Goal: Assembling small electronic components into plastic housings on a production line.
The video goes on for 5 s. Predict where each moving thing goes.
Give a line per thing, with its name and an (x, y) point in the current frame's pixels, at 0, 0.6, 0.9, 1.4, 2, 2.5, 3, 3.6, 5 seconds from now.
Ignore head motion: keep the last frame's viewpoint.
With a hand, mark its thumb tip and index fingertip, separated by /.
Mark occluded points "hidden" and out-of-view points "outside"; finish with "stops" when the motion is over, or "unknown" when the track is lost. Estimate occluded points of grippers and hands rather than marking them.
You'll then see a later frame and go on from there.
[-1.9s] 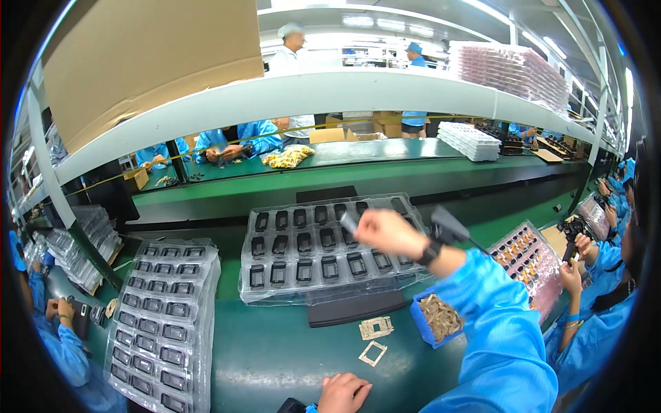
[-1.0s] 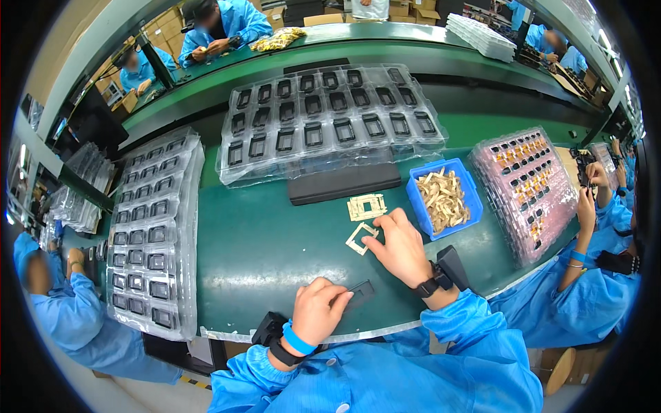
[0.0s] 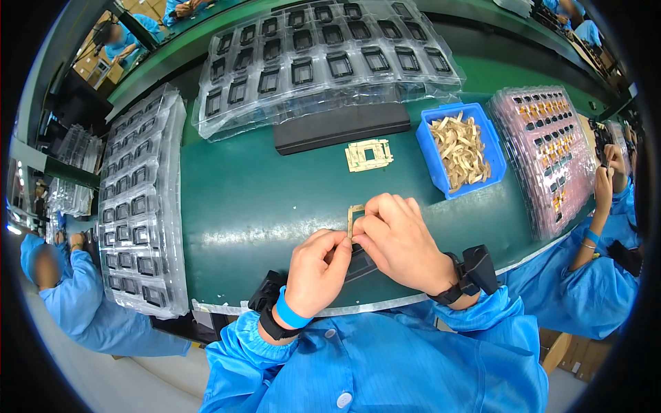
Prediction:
rectangular adhesive frame: (360, 222) (371, 223) (367, 225) (401, 232) (409, 201) (439, 206) (450, 199) (445, 204) (446, 207)
left hand: (348, 245)/(350, 244) (356, 249)/(361, 252) (347, 244)/(354, 246) (371, 248)/(377, 250) (397, 232)/(400, 227) (419, 230)/(419, 229) (425, 227)/(427, 227) (425, 227)/(425, 228) (431, 229)/(428, 226)
right hand: (362, 242)/(363, 235) (376, 251)/(376, 247) (469, 164)/(472, 157) (414, 219)/(410, 214) (414, 235)/(417, 222) (434, 231)/(439, 224) (443, 229)/(447, 220) (437, 233)/(442, 223) (440, 234)/(444, 226)

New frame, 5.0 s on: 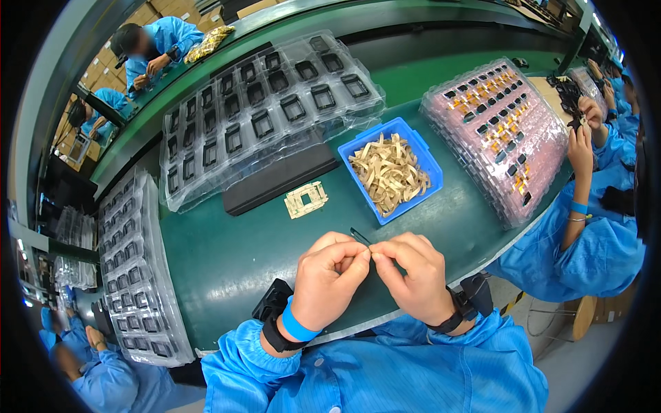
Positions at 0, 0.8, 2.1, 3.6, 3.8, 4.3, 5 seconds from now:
rectangular adhesive frame: (360, 239) (358, 238) (367, 255) (369, 264) (394, 247) (418, 235) (409, 239)
left hand: (368, 257)/(366, 254) (364, 259)/(364, 255) (362, 265)/(363, 262) (350, 273)/(352, 274) (347, 256)/(351, 259) (369, 192)/(369, 186) (370, 179)/(369, 177)
right hand: (378, 259)/(378, 251) (376, 259)/(375, 252) (377, 262)/(376, 257) (380, 264)/(380, 260) (418, 238)/(415, 240) (441, 232)/(437, 232) (433, 237)/(430, 236)

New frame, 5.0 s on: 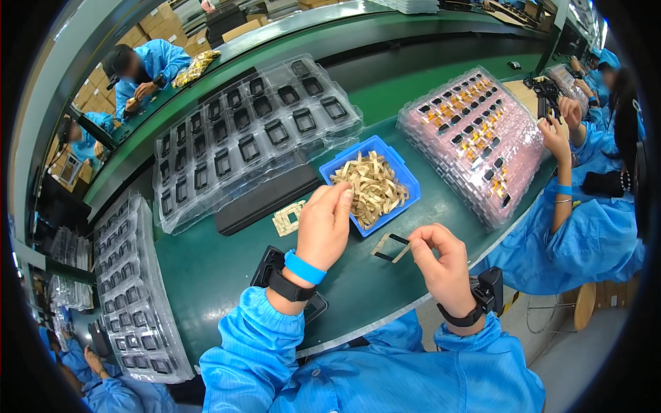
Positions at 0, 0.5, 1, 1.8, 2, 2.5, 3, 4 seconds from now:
rectangular adhesive frame: (391, 248) (339, 249) (320, 288) (314, 311) stops
left hand: (351, 195)/(350, 193) (321, 253)/(328, 262) (297, 292)/(298, 285) (318, 333)/(297, 321) (318, 333)/(301, 323) (318, 334)/(306, 325) (318, 334)/(307, 326) (317, 334)/(304, 314)
right hand: (413, 244)/(411, 244) (348, 289)/(341, 282) (334, 284)/(337, 281) (327, 304)/(332, 303) stops

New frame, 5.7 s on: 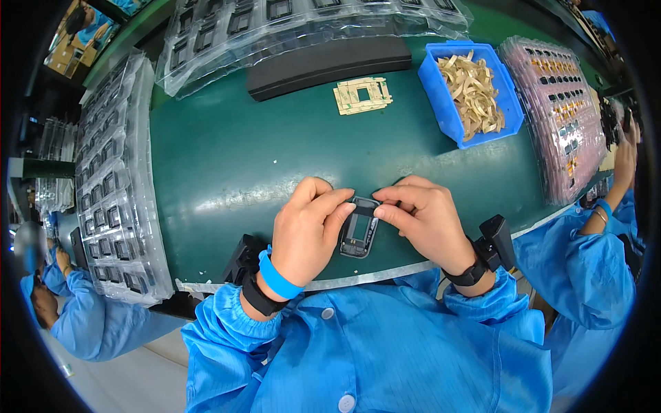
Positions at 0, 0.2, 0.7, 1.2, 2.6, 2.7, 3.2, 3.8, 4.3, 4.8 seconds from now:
black plastic housing: (359, 227) (361, 227) (362, 227) (347, 221) (339, 221) (352, 222) (342, 224) (349, 224) (347, 205) (344, 222)
rectangular adhesive frame: (359, 225) (361, 226) (362, 226) (350, 221) (352, 222) (352, 222) (343, 224) (349, 224) (347, 207) (344, 222)
left hand: (347, 211)/(349, 196) (350, 210)/(351, 196) (353, 208)/(354, 196) (339, 249)/(352, 236) (344, 251)/(355, 237) (343, 251)/(357, 237) (338, 247)/(343, 241) (334, 224)/(333, 214) (344, 224)/(331, 230) (351, 242)/(322, 198)
right hand: (379, 213)/(379, 200) (375, 212)/(376, 201) (376, 204)/(383, 206) (386, 217)/(387, 215) (349, 216)/(345, 211) (374, 210)/(367, 203) (490, 85)/(491, 83) (359, 212)/(355, 204) (365, 209)/(375, 212) (369, 222)/(355, 204)

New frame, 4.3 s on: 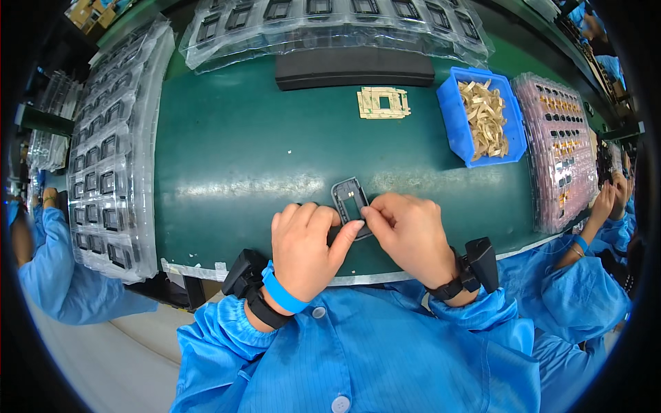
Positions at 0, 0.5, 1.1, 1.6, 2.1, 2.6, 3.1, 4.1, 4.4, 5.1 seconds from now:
black plastic housing: (352, 206) (348, 223) (354, 223) (354, 227) (358, 220) (356, 219) (358, 217) (363, 209) (368, 202) outside
rectangular adhesive frame: (352, 209) (348, 223) (352, 222) (353, 224) (358, 220) (354, 218) (358, 217) (362, 208) (368, 202) outside
tan backing paper strip: hidden (341, 212) (353, 208) (355, 214) (367, 235) hidden hidden hidden hidden hidden
left hand: (346, 225)/(333, 229) (351, 244)/(330, 196) (355, 252)/(340, 225) (358, 253)/(342, 228) (359, 247)/(340, 205) (339, 241)/(320, 189) (352, 239)/(325, 180) (352, 233)/(323, 181) (352, 239)/(319, 192) (359, 237)/(347, 241)
right hand: (369, 212)/(378, 217) (371, 225)/(362, 206) (359, 209)/(374, 207) (369, 207)/(378, 205) (380, 230)/(388, 226) (510, 106)/(508, 97) (377, 227)/(352, 217) (399, 211)/(387, 192) (391, 199)/(390, 191) outside

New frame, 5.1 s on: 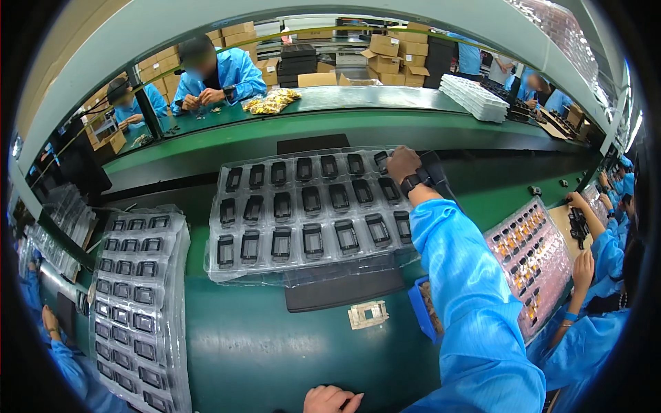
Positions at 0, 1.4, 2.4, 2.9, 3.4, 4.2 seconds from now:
black plastic housing: hidden (336, 384) (359, 397) stops
rectangular adhesive frame: hidden (366, 312) (365, 326) (361, 371) (368, 382) (368, 381)
rectangular adhesive frame: hidden hidden (363, 321) (363, 335) stops
left hand: (361, 398)/(352, 401) (329, 378)/(329, 376) (351, 385)/(347, 377) (346, 382)/(347, 377) (356, 395)/(356, 393) (348, 393)/(356, 398)
right hand: (388, 159)/(396, 158) (356, 365)/(356, 365) (364, 334)/(368, 329) (363, 381)/(369, 377) (367, 393)/(368, 387) (446, 322)/(452, 318)

